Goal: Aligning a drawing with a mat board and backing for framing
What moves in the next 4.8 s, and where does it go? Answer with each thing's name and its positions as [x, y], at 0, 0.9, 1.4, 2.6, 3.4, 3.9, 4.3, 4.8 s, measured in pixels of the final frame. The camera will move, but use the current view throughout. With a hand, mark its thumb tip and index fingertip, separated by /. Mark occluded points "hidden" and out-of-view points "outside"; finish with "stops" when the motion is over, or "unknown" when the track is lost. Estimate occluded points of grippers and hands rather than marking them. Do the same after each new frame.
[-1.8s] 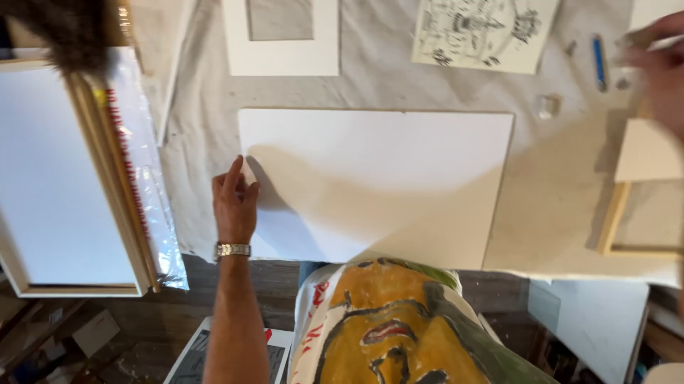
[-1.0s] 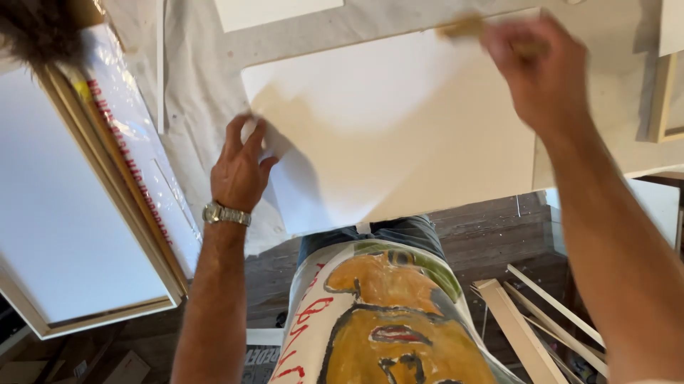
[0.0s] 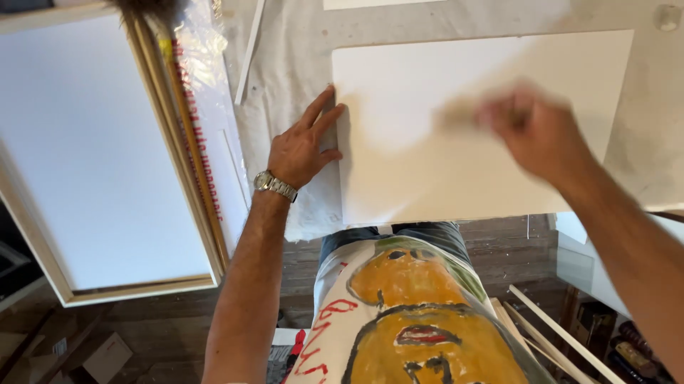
flat wooden brush with yellow bristles: [476, 115] [517, 183] [676, 135] outside stops
ink drawing on cream paper: outside outside outside [505, 162] [438, 121] [429, 122] [467, 95] [454, 119]
left hand: [337, 158]/[340, 107] [338, 158]/[343, 114] [334, 139]/[339, 122] [337, 153]/[353, 113] [348, 114]/[351, 90] [396, 99]/[392, 104] [403, 100]/[421, 94] [419, 144]/[426, 134]
right hand: [487, 115]/[487, 112] [521, 167]/[505, 186] [672, 84]/outside [527, 127]/[516, 114] [440, 78]/[440, 68] [454, 91]/[455, 87] [523, 99]/[524, 99] [499, 152]/[513, 150]

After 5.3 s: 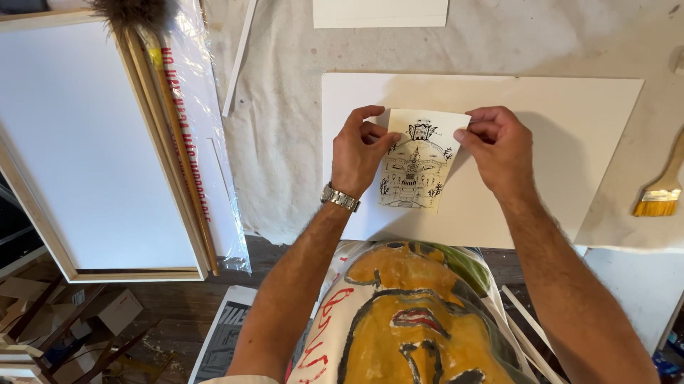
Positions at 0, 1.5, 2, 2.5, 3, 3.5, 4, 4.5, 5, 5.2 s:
white window mat board: [381, 13] outside outside outside outside outside outside [440, 126] [435, 181] [429, 185]
second white window mat board: hidden [398, 25] [394, 30] [395, 32] [399, 32] [430, 39] [451, 2] [436, 31] stops
left hand: [398, 137]/[382, 113] [332, 22]/[315, 7] [330, 28]/outside [330, 41]/outside [333, 19]/outside outside outside [372, 183]/[369, 160] [366, 196]/[367, 173] [363, 197]/[363, 177]
right hand: [459, 134]/[470, 117] [460, 1]/outside [454, 12]/outside [460, 9]/outside outside [467, 14]/outside outside [506, 146]/[511, 129] [498, 184]/[505, 167] [482, 191]/[489, 175]

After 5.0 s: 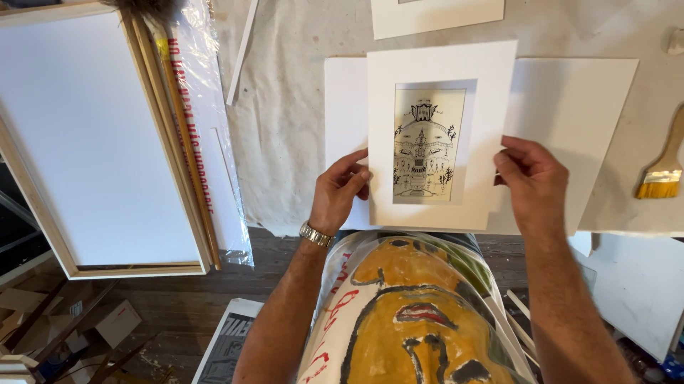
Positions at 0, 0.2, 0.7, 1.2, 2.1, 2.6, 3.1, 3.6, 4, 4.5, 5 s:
white window mat board: [435, 139] [427, 146] [426, 144] [426, 144] [422, 148] [424, 148] [452, 150] [432, 151] [439, 148] [419, 147] [429, 145]
left hand: [367, 174]/[367, 152] [364, 176]/[364, 157] [362, 169]/[366, 151] [357, 175]/[364, 144] [361, 183]/[359, 143] [363, 184]/[360, 142] [386, 186]/[387, 147] [370, 186]/[370, 149] [377, 185]/[375, 146] [360, 183]/[359, 144] [368, 178]/[367, 139]
right hand: [497, 156]/[503, 140] [481, 168]/[488, 151] [482, 159]/[485, 146] [480, 173]/[488, 148] [471, 178]/[478, 151] [476, 176]/[482, 157] [501, 184]/[509, 165] [485, 186]/[491, 164] [491, 181]/[499, 160] [474, 177]/[478, 161] [478, 174]/[484, 159]

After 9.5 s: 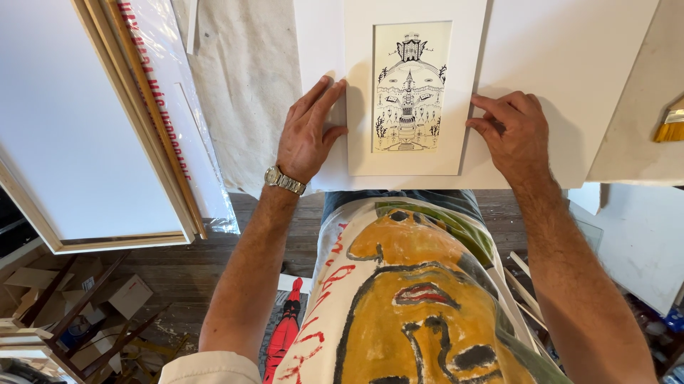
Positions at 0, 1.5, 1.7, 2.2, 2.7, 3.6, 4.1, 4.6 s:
ink drawing on cream paper: [409, 90] [409, 90] [409, 90] [409, 90] [409, 90] [389, 101] [447, 68] outside
white window mat board: [410, 85] [414, 86] [414, 87] [417, 83] [411, 84] [344, 90] [264, 64] [433, 95]
left hand: [348, 127]/[338, 83] [352, 128]/[342, 83] [351, 129]/[342, 84] [347, 126]/[342, 85] [345, 128]/[339, 87] [286, 140]/[283, 111] [229, 111]/[208, 82] [417, 160]/[425, 150]
right hand: [471, 115]/[473, 98] [474, 117]/[477, 98] [474, 116]/[476, 98] [479, 124]/[484, 98] [473, 125]/[477, 98] [453, 34]/[440, 14] [482, 47]/[520, 44] [656, 130]/[646, 114]

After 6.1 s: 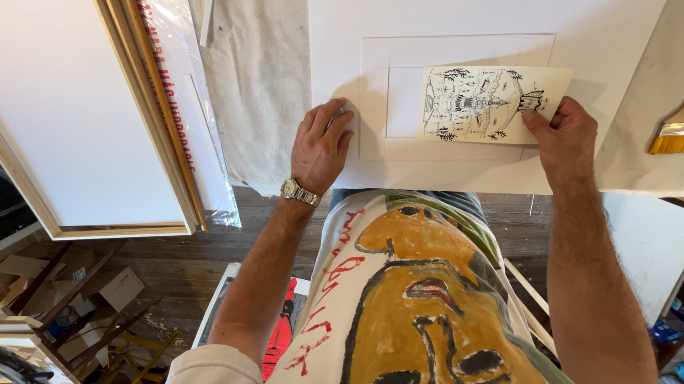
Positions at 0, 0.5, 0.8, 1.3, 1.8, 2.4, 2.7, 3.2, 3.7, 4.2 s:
ink drawing on cream paper: [492, 105] [493, 103] [493, 103] [490, 105] [497, 117] [596, 76] [610, 111] [596, 111] [599, 107] [594, 106]
white window mat board: [453, 99] [453, 99] [453, 99] [453, 99] [453, 99] [453, 99] [453, 99] [455, 113] [418, 147] [418, 144]
left hand: [345, 130]/[349, 115] [346, 129]/[350, 114] [346, 128]/[351, 114] [344, 129]/[349, 115] [348, 136]/[353, 123] [352, 135]/[358, 123] [353, 136]/[359, 123] [381, 195]/[396, 152] [367, 198]/[372, 197] [348, 134]/[342, 113]
right hand: [524, 114]/[533, 106] [525, 111]/[533, 104] [525, 113]/[534, 105] [523, 114]/[531, 107] [529, 129]/[539, 121] [590, 125]/[604, 114] [582, 154]/[590, 149] [580, 154]/[580, 157] [585, 154]/[583, 154] [579, 157]/[576, 154]

